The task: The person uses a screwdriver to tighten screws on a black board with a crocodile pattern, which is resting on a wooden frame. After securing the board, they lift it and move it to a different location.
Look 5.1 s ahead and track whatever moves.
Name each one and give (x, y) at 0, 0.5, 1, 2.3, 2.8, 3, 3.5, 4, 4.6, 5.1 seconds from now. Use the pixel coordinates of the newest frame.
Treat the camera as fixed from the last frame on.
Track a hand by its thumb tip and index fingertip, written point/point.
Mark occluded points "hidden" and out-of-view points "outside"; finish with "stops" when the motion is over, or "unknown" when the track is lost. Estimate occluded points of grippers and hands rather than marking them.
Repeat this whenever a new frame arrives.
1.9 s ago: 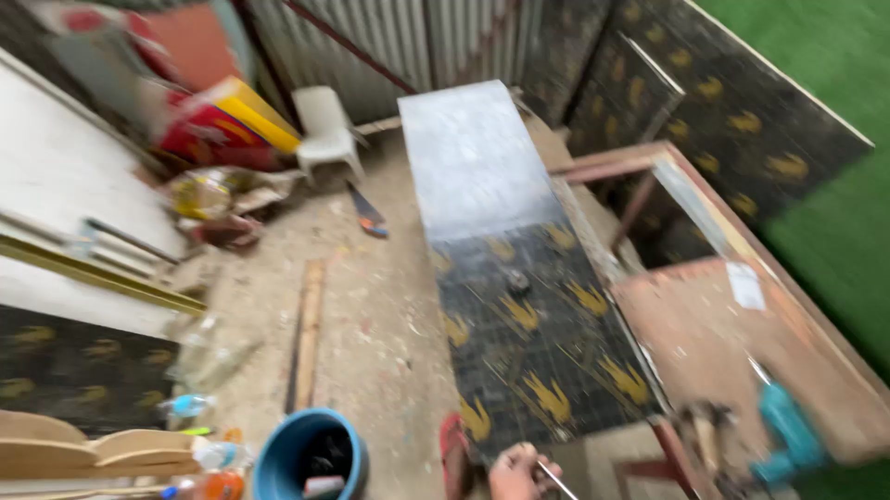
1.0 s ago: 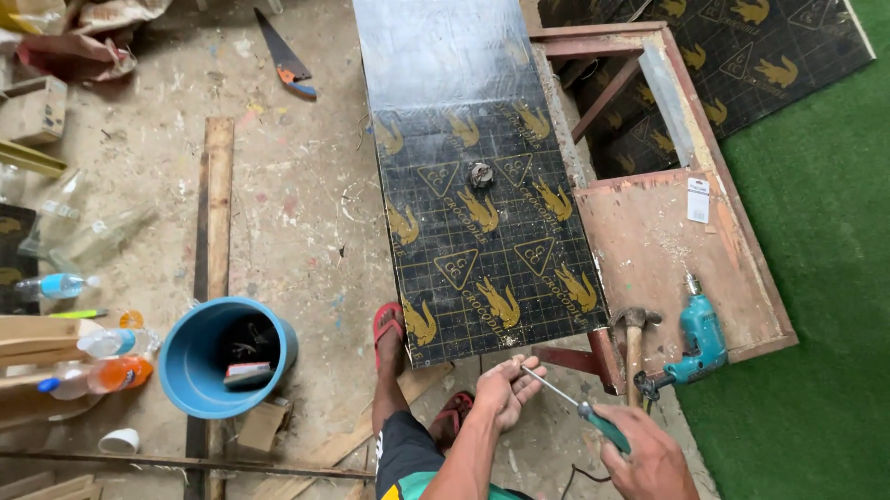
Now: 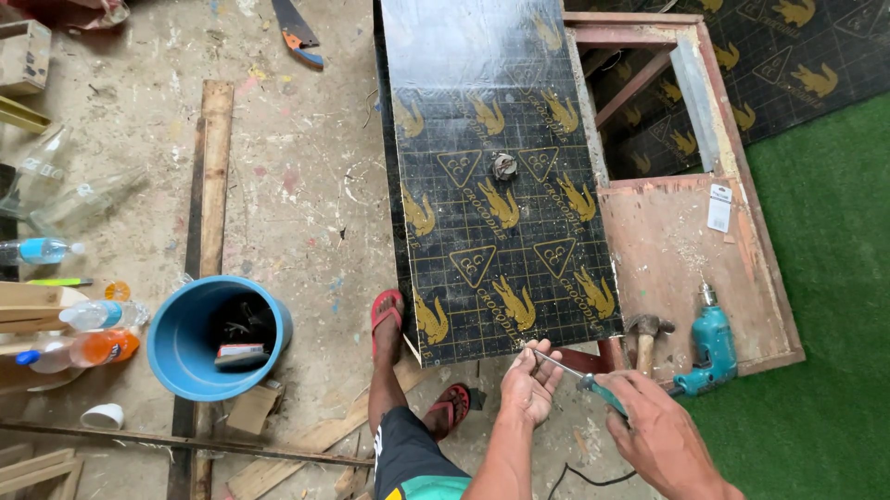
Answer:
green-handled screwdriver: (585, 379) (574, 364) (563, 361) (550, 342) (554, 346) (548, 344) (551, 345) (546, 345) hidden hidden
left hand: (529, 349)/(536, 341) (519, 356)/(536, 352) (526, 352)/(527, 345) (524, 347)/(529, 337) (525, 342)/(528, 340) (523, 343)/(527, 335) (524, 343)/(527, 337) (522, 344)/(528, 338) (512, 345)/(508, 341) unknown
right hand: (612, 416)/(594, 378) (604, 391)/(583, 363) (566, 368)/(582, 361) (564, 348)/(573, 351) (583, 357)/(576, 342) (554, 342)/(582, 337) (597, 369)/(576, 354) (559, 344)/(569, 345) (565, 353)/(563, 348) (555, 325)/(569, 343)

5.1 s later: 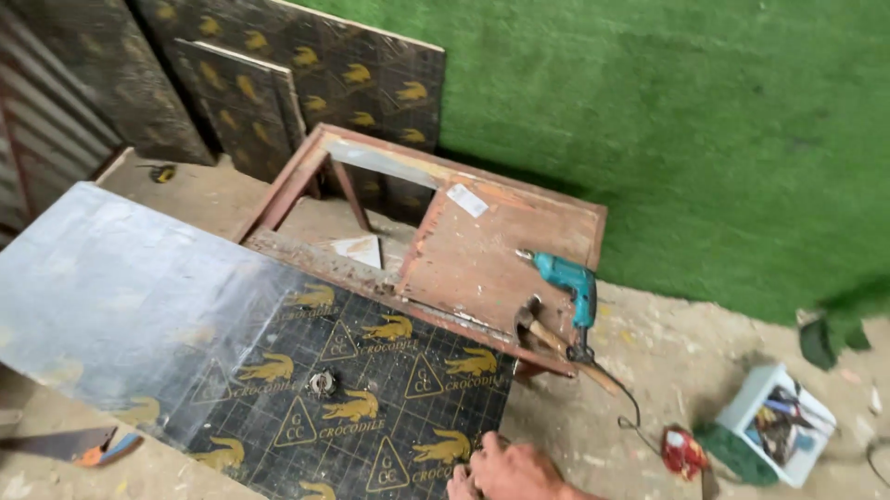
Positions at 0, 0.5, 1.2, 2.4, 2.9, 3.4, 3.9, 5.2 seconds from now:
green-handled screwdriver: hidden hidden (490, 472) (477, 481) (490, 486) (492, 479) (486, 479) (472, 474)
right hand: (466, 489)/(490, 476) (478, 495)/(492, 462) (517, 467)/(509, 467) outside outside/(506, 488) (497, 498)/(508, 454) outside/(499, 465) (484, 476)/(480, 485)

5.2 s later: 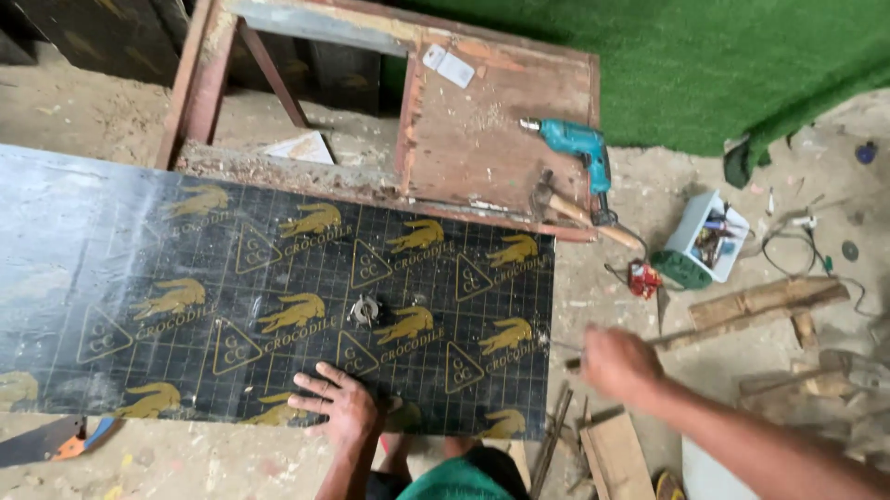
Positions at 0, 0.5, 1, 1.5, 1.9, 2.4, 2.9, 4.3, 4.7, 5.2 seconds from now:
green-handled screwdriver: (577, 350) (594, 351) (599, 355) (591, 357) (594, 347) (591, 361) (582, 352) (576, 354) stops
left hand: (403, 402)/(321, 367) (409, 404)/(323, 367) (403, 398)/(320, 368) (406, 399)/(321, 366) (408, 401)/(324, 367) (402, 393)/(322, 360) (398, 394)/(321, 356) (402, 395)/(318, 357) (397, 391)/(317, 357) (385, 374)/(323, 348)
right hand: (593, 349)/(587, 358) (608, 364)/(610, 357) (608, 369)/(604, 345) (602, 359)/(597, 325) (611, 369)/(602, 353) (599, 362)/(609, 337) (613, 368)/(581, 342) (600, 355)/(593, 351) (594, 351)/(587, 337) (596, 350)/(595, 355)

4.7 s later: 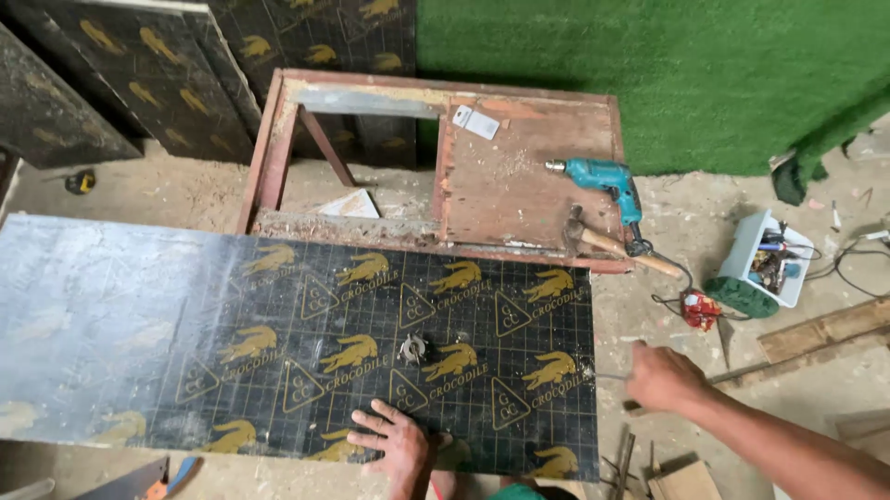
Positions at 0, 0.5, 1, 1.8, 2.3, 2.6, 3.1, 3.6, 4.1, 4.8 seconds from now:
left hand: (449, 433)/(372, 398) (436, 415)/(377, 389) (456, 430)/(380, 393) (451, 425)/(377, 392) (454, 429)/(379, 392) (459, 434)/(379, 394) (414, 421)/(374, 395) (459, 428)/(377, 390) stops
right hand: (643, 384)/(634, 370) (645, 383)/(645, 388) (649, 394)/(641, 380) (662, 393)/(656, 403) (649, 384)/(638, 387) (652, 387)/(637, 376) (647, 384)/(634, 379) (649, 380)/(633, 365) (655, 382)/(637, 387) (647, 380)/(624, 372)

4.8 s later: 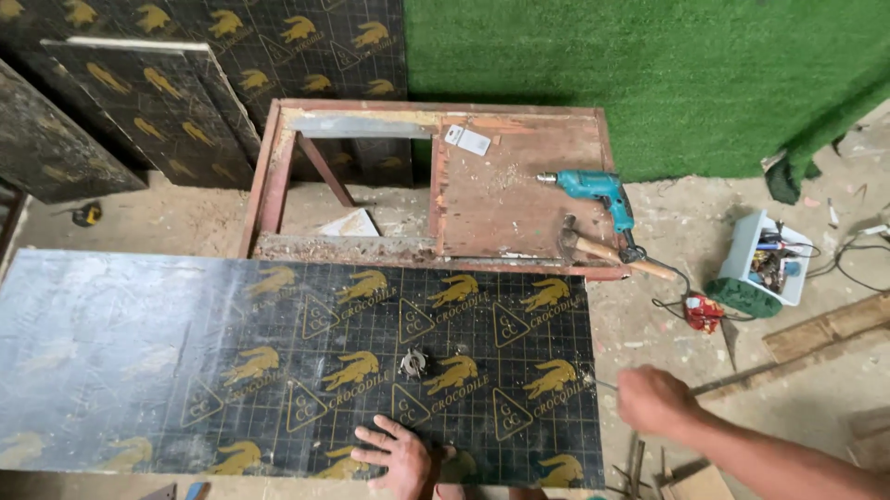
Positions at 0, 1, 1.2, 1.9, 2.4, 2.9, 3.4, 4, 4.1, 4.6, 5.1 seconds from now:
right hand: (642, 391)/(621, 384) (639, 390)/(637, 391) (639, 390)/(636, 377) (650, 400)/(625, 385) (645, 389)/(628, 384) (644, 396)/(637, 396) (657, 397)/(651, 410) (645, 389)/(630, 374) (649, 399)/(623, 360) (639, 386)/(626, 367) (648, 405)/(637, 387)

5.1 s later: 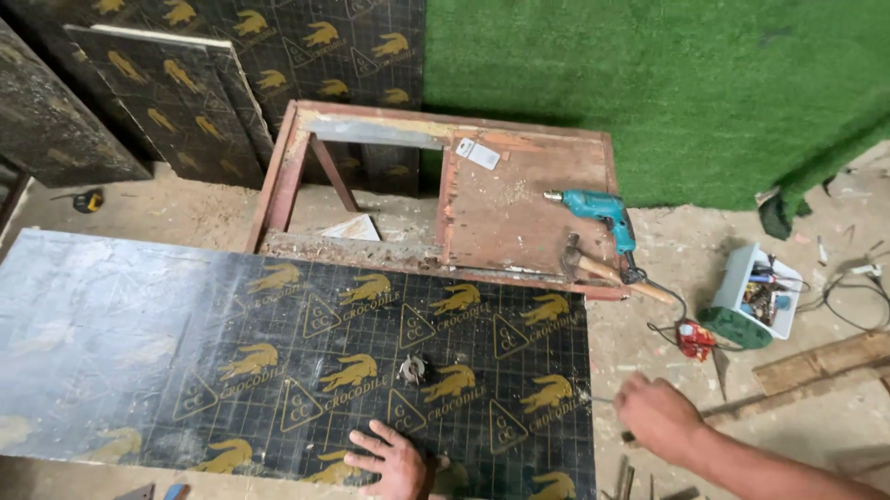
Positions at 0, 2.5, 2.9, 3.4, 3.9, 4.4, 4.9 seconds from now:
green-handled screwdriver: (612, 403) (646, 413) (627, 408) (622, 409) stops
left hand: (446, 450)/(378, 414) (420, 478)/(340, 440) (415, 468)/(341, 436) stops
right hand: (645, 420)/(634, 402) (655, 408)/(636, 372) (660, 418)/(656, 427) (651, 422)/(648, 422) (649, 427)/(638, 406) (647, 417)/(633, 404) (646, 417)/(641, 411)

